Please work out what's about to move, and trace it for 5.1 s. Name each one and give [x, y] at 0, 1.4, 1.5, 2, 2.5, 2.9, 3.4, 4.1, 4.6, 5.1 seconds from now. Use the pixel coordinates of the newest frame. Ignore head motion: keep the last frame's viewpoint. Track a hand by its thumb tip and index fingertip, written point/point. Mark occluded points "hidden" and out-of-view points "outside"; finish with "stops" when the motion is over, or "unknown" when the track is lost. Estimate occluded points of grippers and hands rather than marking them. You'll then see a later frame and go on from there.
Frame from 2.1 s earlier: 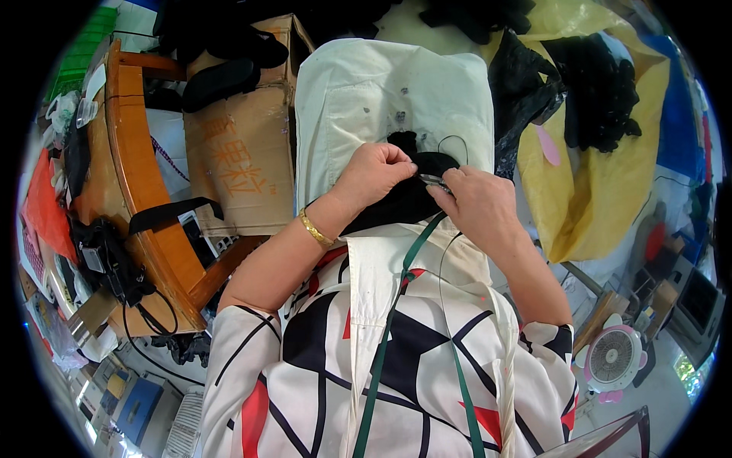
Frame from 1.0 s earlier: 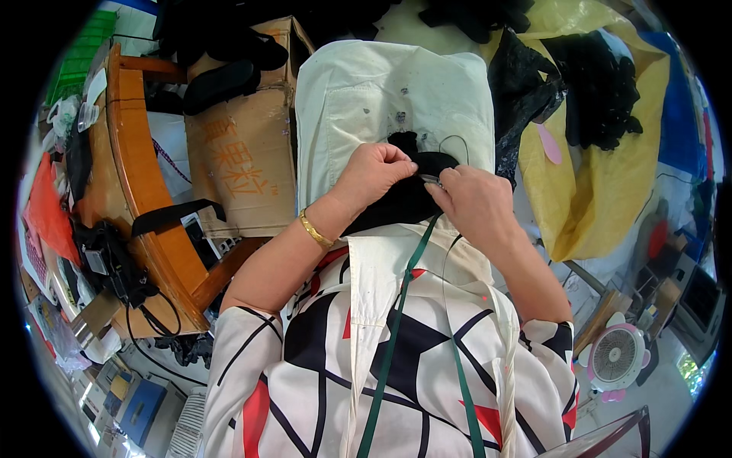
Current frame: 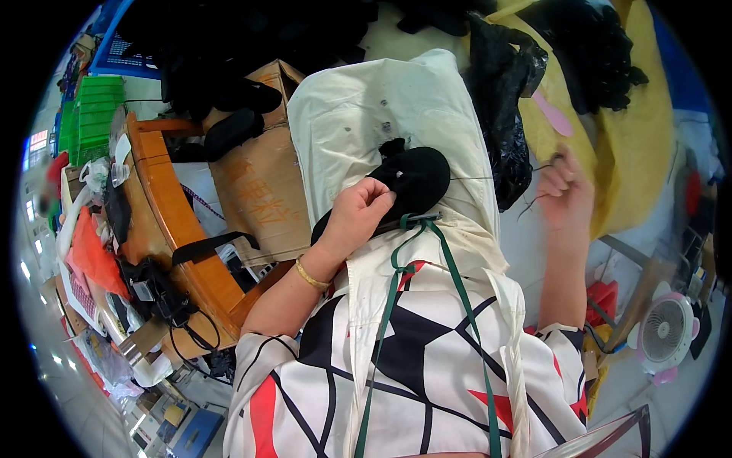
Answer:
black cloth shoe: [395, 195] [372, 187] [379, 181] hidden hidden hidden hidden hidden hidden hidden
needle with black thread: [554, 161] [415, 158] [426, 163] [593, 79] [454, 144] [435, 161] [426, 170] [417, 164] [418, 178] [404, 176]
black fabric bow: hidden hidden hidden hidden hidden hidden [419, 172] [404, 178] [399, 194] [398, 197]
left hand: [391, 198]/[391, 197] [403, 210]/[377, 212] [402, 207]/[374, 211] [352, 156]/[350, 154] [398, 153]/[394, 149] [393, 151]/[387, 149] [384, 177]/[381, 176] [389, 183]/[391, 186] [390, 186]/[396, 189] [394, 201]/[396, 194]
right hand: [571, 153]/[565, 148] [409, 184]/[424, 183] [416, 183]/[430, 178] [619, 78]/[596, 67] [458, 141]/[453, 148] [436, 166]/[439, 161] [421, 174]/[419, 169] [421, 176]/[414, 165] [406, 204]/[405, 200] [407, 199]/[416, 200]

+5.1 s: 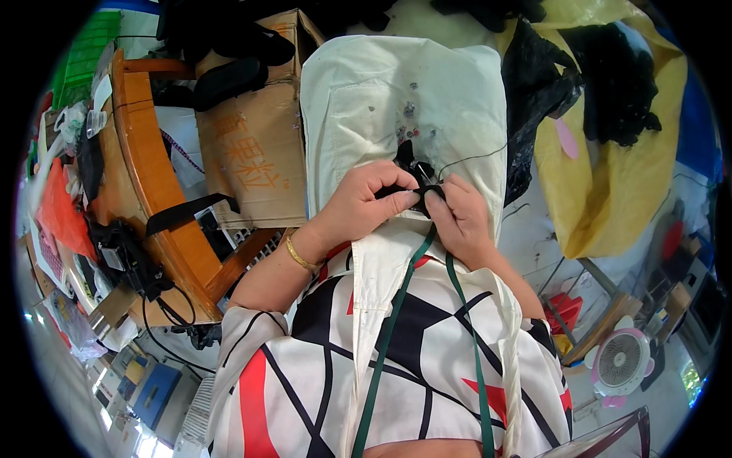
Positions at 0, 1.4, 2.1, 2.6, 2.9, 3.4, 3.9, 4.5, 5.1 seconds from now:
black cloth shoe: [230, 81] [230, 81] [230, 81] [230, 81] [230, 81] [230, 81] [230, 81] [234, 92] [355, 173]
needle with black thread: [426, 175] [417, 216] [417, 222] [417, 200] [420, 206] [602, 144] [414, 137] [420, 139] [447, 138]
black fabric bow: [416, 197] [415, 226] [417, 234] [410, 206] [409, 205] [382, 177] [401, 156] [405, 155] [440, 140]
small rhinestone bead: [415, 194] [410, 220] [411, 212] [412, 207] [405, 195] [391, 174] [399, 156] [404, 156] [440, 141]
left hand: [413, 201]/[414, 192] [402, 226]/[412, 214] [407, 235]/[413, 220] [408, 219]/[409, 206] [415, 214]/[413, 200] [391, 182]/[387, 174] [331, 112]/[332, 112] [233, 80]/[231, 84] [362, 216]/[347, 188]
right hand: [425, 200]/[433, 203] [443, 225]/[426, 218] [424, 229]/[416, 224] [425, 209]/[423, 193] [425, 234]/[419, 227] [609, 144]/[603, 146] [415, 166]/[418, 157] [419, 166]/[422, 158] [448, 154]/[443, 148]

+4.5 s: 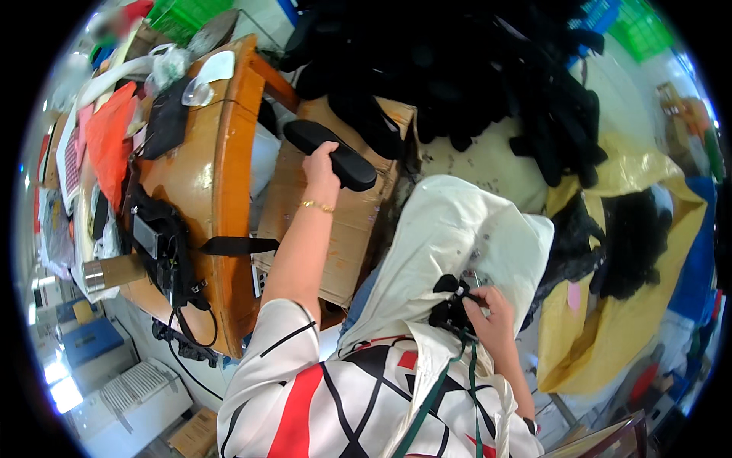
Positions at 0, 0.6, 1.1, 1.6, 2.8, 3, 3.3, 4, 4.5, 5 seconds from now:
black cloth shoe: [331, 155] [422, 294] [433, 297] [435, 296] [435, 298] [430, 295] [430, 297] [451, 272] [488, 297] [477, 287]
needle with black thread: [477, 283] [499, 291] [445, 308] [447, 300] [446, 302] [446, 301] [448, 297] [505, 302] [518, 312] [569, 324]
black fabric bow: [461, 291] [493, 291] [428, 306] [428, 302] [428, 304] [423, 301] [427, 301] [452, 295] [470, 290] [466, 309]
small rhinestone bead: [460, 291] [493, 292] hidden hidden hidden hidden hidden hidden hidden [468, 309]
left hand: [335, 143]/[327, 143] [410, 327]/[409, 301] [441, 302]/[444, 293] [441, 295]/[442, 291] [441, 296]/[443, 295] [435, 293]/[436, 291] [441, 295]/[443, 291] [456, 316]/[446, 308] [478, 300]/[471, 298] [458, 319]/[458, 303]
right hand: [468, 303]/[473, 297] [495, 304]/[492, 297] [441, 330]/[444, 322] [454, 313]/[452, 309] [453, 311]/[450, 307] [452, 309]/[451, 305] [450, 302]/[454, 297] [497, 310]/[499, 310] [528, 308]/[521, 309] [569, 325]/[567, 322]

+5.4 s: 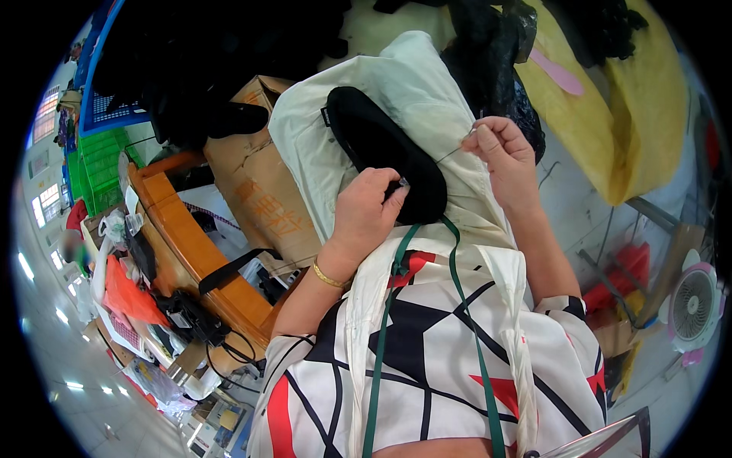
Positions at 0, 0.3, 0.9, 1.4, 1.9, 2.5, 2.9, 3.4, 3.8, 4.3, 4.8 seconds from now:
black cloth shoe: [387, 153] [385, 152] [382, 151] [382, 150] [382, 145] [380, 142] [380, 142] [375, 146] [373, 145] [367, 155] [368, 160]
needle with black thread: [472, 133] [423, 177] [407, 186] [408, 186] [420, 191] [426, 188] [426, 189] [427, 193] [406, 181] [384, 188] [447, 198]
black fabric bow: [401, 183] [396, 185] [396, 185] [397, 187] [415, 192] [420, 191] [420, 191] [423, 185] [404, 185] [385, 196] [388, 220]
small rhinestone bead: [404, 182] [399, 184] [397, 183] [399, 185] hidden hidden hidden hidden hidden hidden [387, 216]
left hand: [403, 190]/[397, 175] [393, 185]/[396, 185] [387, 183]/[393, 184] [390, 185]/[396, 183] [406, 189]/[407, 182] [412, 189]/[414, 186] [410, 189]/[413, 182] [418, 191]/[419, 187] [399, 192]/[398, 188] [387, 204]/[386, 194] [377, 229]/[381, 214]
right hand: [483, 128]/[475, 125] [433, 185]/[430, 184] [426, 196]/[421, 189] [426, 196]/[420, 188] [430, 193]/[426, 194] [428, 193]/[424, 191] [430, 193]/[422, 188] [433, 194]/[415, 173] [406, 174]/[401, 167] [390, 191]/[392, 189] [457, 174]/[461, 189]

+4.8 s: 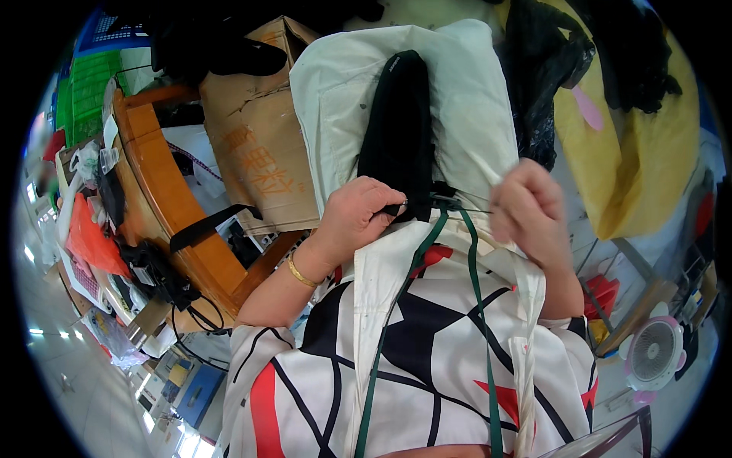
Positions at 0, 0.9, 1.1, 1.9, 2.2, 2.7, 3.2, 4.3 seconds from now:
needle with black thread: [493, 206] [409, 179] [409, 180] [399, 180] [392, 178] [400, 136] [423, 152] [404, 189]
black fabric bow: [405, 206] [402, 197] [402, 197] [398, 196] [399, 194] [400, 190] stops
small rhinestone bead: [405, 203] [401, 192] [401, 192] [398, 193] [399, 191] stops
left hand: [389, 213]/[400, 199] [386, 203]/[398, 195] [386, 203]/[398, 195] [388, 203]/[394, 194] [383, 207]/[395, 193] [379, 204]/[392, 189] [386, 197]/[393, 187] [385, 201]/[389, 191]
right hand: [510, 186]/[509, 201] [428, 185]/[421, 176] [429, 186]/[421, 178] [412, 178]/[412, 172] [405, 170]/[404, 163] [403, 125]/[401, 136] [439, 150]/[432, 151] [419, 198]/[416, 191]

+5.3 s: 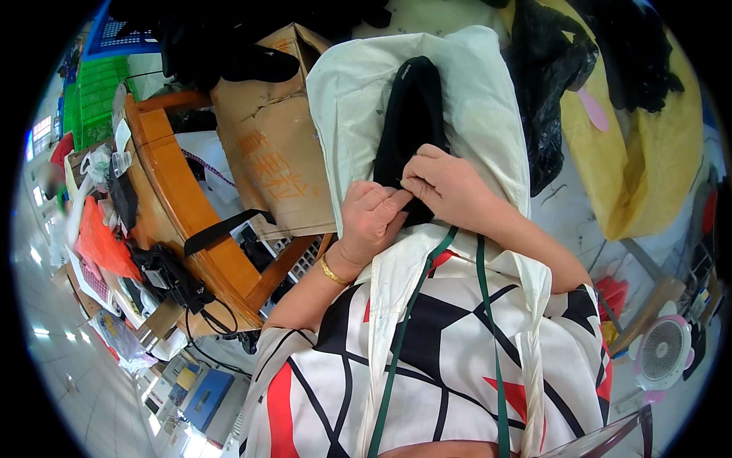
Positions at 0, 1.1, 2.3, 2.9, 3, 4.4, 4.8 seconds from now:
black cloth shoe: [412, 135] [404, 160] [412, 143] [345, 106] [345, 117] [373, 133] [377, 135]
needle with black thread: [403, 184] [410, 81] [525, 17] [598, 65] [596, 66] [375, 95] [404, 74]
black fabric bow: [407, 200] [411, 194] [418, 187] [318, 137] [316, 141] [356, 112] [354, 109]
small rhinestone bead: hidden [412, 193] [418, 187] [318, 137] [316, 141] [355, 111] [352, 109]
left hand: [400, 210]/[409, 197] [396, 204]/[404, 188] [403, 208]/[376, 204] [274, 111]/[286, 89] [279, 110]/[294, 89] [350, 121]/[338, 112] [363, 125]/[346, 101]
right hand: [409, 182]/[414, 180] [417, 81]/[402, 93] [535, 34]/[511, 29] [599, 82]/[588, 85] [595, 82]/[584, 84] [378, 129]/[391, 117] [406, 77]/[421, 80]

